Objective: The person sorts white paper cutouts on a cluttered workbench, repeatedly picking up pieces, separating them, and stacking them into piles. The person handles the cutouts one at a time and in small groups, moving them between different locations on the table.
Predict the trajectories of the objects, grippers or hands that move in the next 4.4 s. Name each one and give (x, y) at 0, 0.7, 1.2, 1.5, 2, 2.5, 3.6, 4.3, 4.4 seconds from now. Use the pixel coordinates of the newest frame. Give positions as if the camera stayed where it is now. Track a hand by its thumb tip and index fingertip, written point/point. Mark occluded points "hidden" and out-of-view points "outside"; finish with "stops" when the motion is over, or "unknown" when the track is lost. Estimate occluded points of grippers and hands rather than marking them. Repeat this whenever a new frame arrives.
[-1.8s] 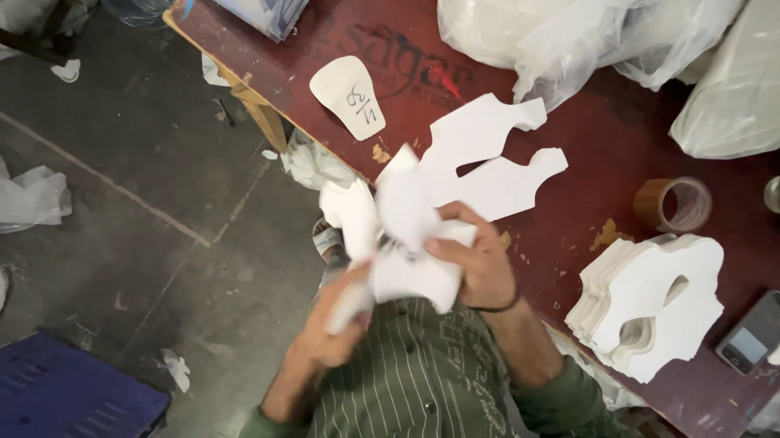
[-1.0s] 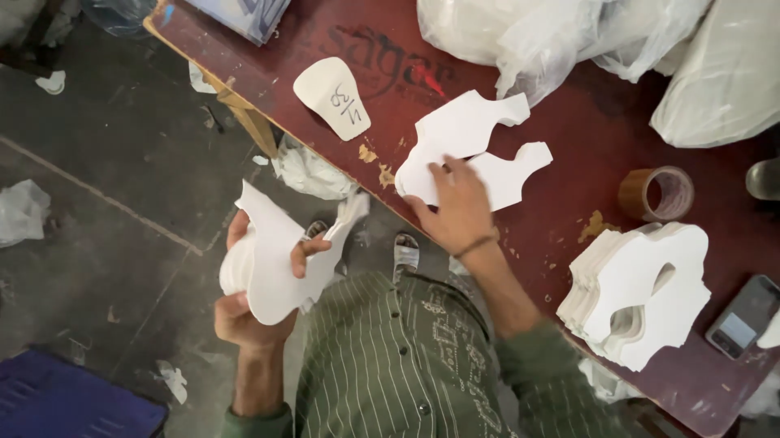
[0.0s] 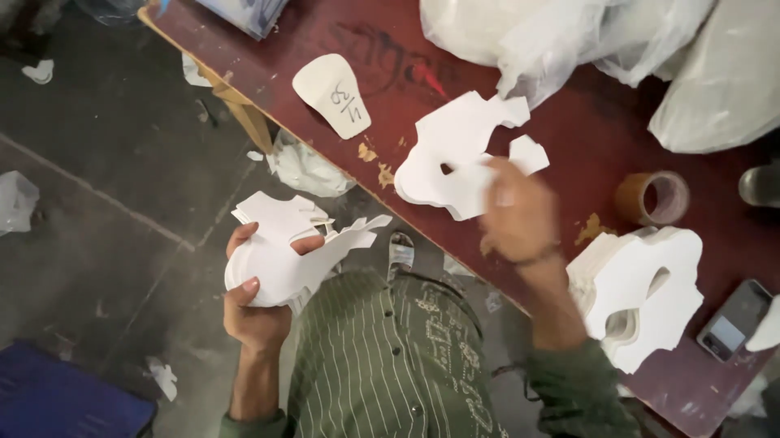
bundle of white paper cutouts: (283, 249) (318, 246) (305, 251) (318, 249) (328, 247) (287, 254) (320, 251) (318, 242) (302, 251)
left hand: (253, 280)/(256, 220) (290, 273)/(299, 217) (275, 272)/(274, 219) (294, 275)/(287, 218) (334, 275)/(315, 215) (266, 278)/(251, 211) (269, 262)/(285, 208) (294, 268)/(290, 210) (272, 267)/(273, 208)
right hand: (487, 188)/(479, 164) (389, 226)/(394, 197) (404, 223)/(409, 195) (426, 197)/(434, 174) (502, 168)/(500, 166) (447, 217)/(447, 193) (422, 204)/(434, 176) (414, 219)/(416, 201) (425, 210)/(424, 183)

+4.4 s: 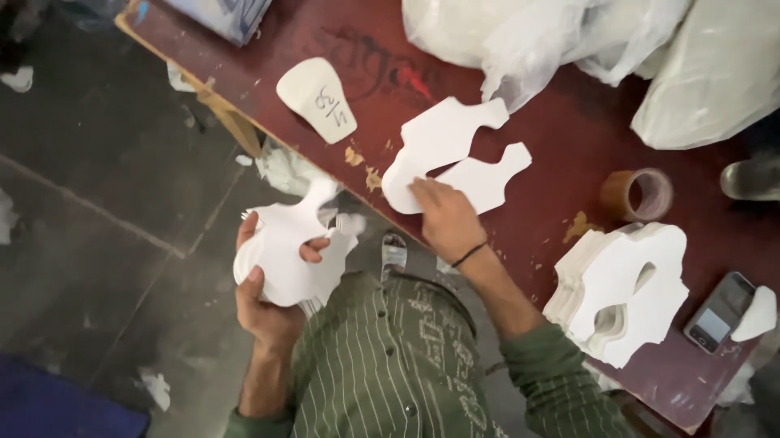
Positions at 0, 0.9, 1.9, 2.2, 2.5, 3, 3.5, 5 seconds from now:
bundle of white paper cutouts: (290, 252) (337, 240) (317, 245) (264, 253) (300, 251) (299, 250) (259, 249) (313, 230)
left hand: (260, 269)/(260, 209) (332, 269)/(310, 204) (318, 271)/(285, 211) (245, 276)/(227, 214) (282, 273)/(260, 215) (311, 274)/(277, 215) (240, 274)/(214, 212) (292, 274)/(272, 209)
right hand: (415, 208)/(413, 181) (383, 259)/(378, 237) (386, 253)/(384, 225) (453, 185)/(456, 169) (412, 214)/(417, 194) (480, 181)/(482, 170) (425, 218)/(410, 192) (410, 219)/(406, 208)

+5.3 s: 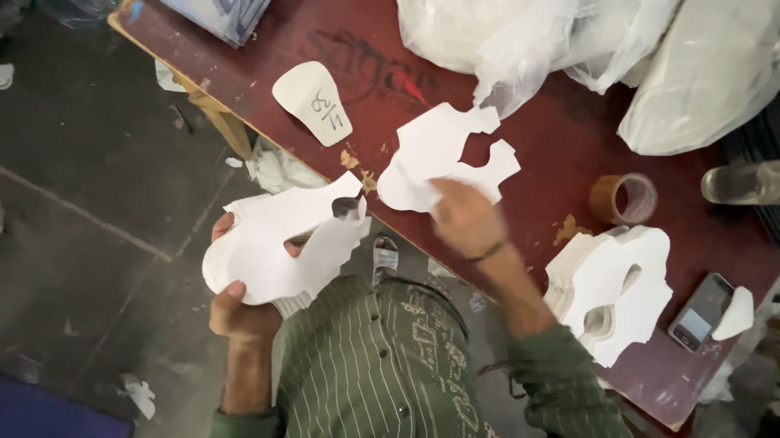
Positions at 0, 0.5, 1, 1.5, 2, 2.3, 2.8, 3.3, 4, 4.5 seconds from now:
bundle of white paper cutouts: (280, 249) (294, 247) (277, 246) (258, 252) (301, 242) (244, 270) (305, 260) (326, 295) (320, 297) (301, 213)
thin pile of white paper cutouts: (442, 158) (442, 158) (442, 158) (442, 158) (442, 158) (442, 158) (442, 158) (442, 158) (481, 163) (464, 186)
left hand: (233, 286)/(233, 218) (291, 278)/(270, 212) (250, 267)/(242, 203) (243, 273)/(222, 213) (306, 274)/(282, 211) (237, 297)/(222, 223) (304, 283)/(280, 217) (285, 312)/(271, 246) (291, 317)/(259, 250) (295, 256)/(277, 190)
right hand: (440, 206)/(432, 185) (363, 242)/(359, 213) (446, 180)/(442, 162) (395, 197)/(388, 169) (323, 260)/(322, 225) (389, 200)/(393, 181) (382, 240)/(384, 218) (426, 199)/(415, 176) (437, 189)/(430, 185) (308, 257)/(325, 207)

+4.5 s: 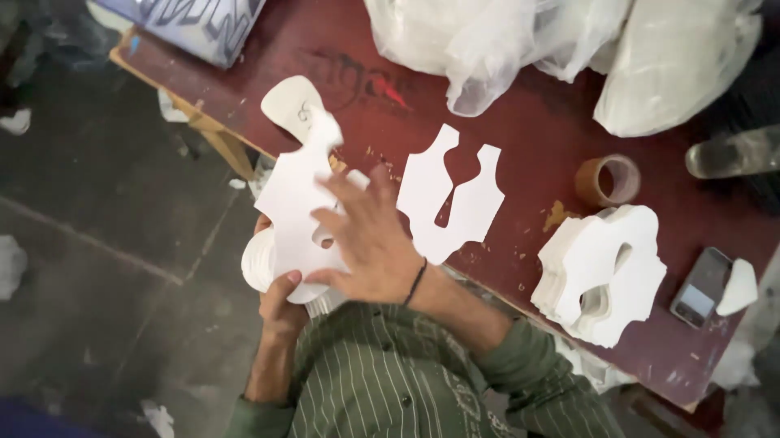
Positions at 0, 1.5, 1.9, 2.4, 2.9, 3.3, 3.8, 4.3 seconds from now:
bundle of white paper cutouts: (296, 237) (359, 274) (496, 297) (658, 286) (637, 278) (505, 221) (457, 184) (444, 165)
thick stack of white paper cutouts: (600, 275) (600, 275) (600, 275) (600, 275) (648, 284) (500, 233) (444, 190) (444, 190)
rounded white piece marked 4/30: (296, 107) (296, 107) (296, 107) (296, 107) (296, 107) (296, 107) (315, 127) (323, 147)
left hand: (296, 277)/(274, 216) (304, 302)/(403, 252) (434, 312)/(479, 232) (646, 263)/(627, 230) (605, 268)/(565, 220) (474, 222)/(450, 199) (328, 141)/(280, 128) (329, 157)/(329, 145)
right hand: (308, 277)/(320, 229) (378, 285)/(393, 214) (522, 332)/(546, 304) (700, 286)/(685, 277) (665, 289)/(642, 276) (534, 220)/(522, 201) (428, 215)/(469, 174) (437, 200)/(440, 161)

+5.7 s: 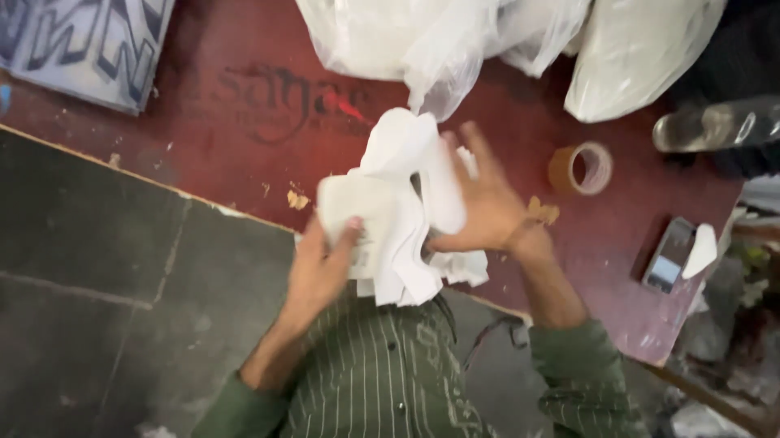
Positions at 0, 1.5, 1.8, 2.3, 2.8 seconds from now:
bundle of white paper cutouts: (412, 213) (425, 196) (425, 196) (439, 178) (422, 193)
rounded white piece marked 4/30: (353, 219) (309, 202) (280, 207) (371, 208) hidden
left hand: (358, 229)/(336, 196) (341, 214)/(345, 203) (299, 216)/(295, 206) (368, 224)/(352, 209) (361, 244)/(332, 209)
right hand: (435, 246)/(455, 147) (446, 242)/(492, 188) (374, 273)/(404, 215) (446, 240)/(450, 204) (415, 255)/(428, 212)

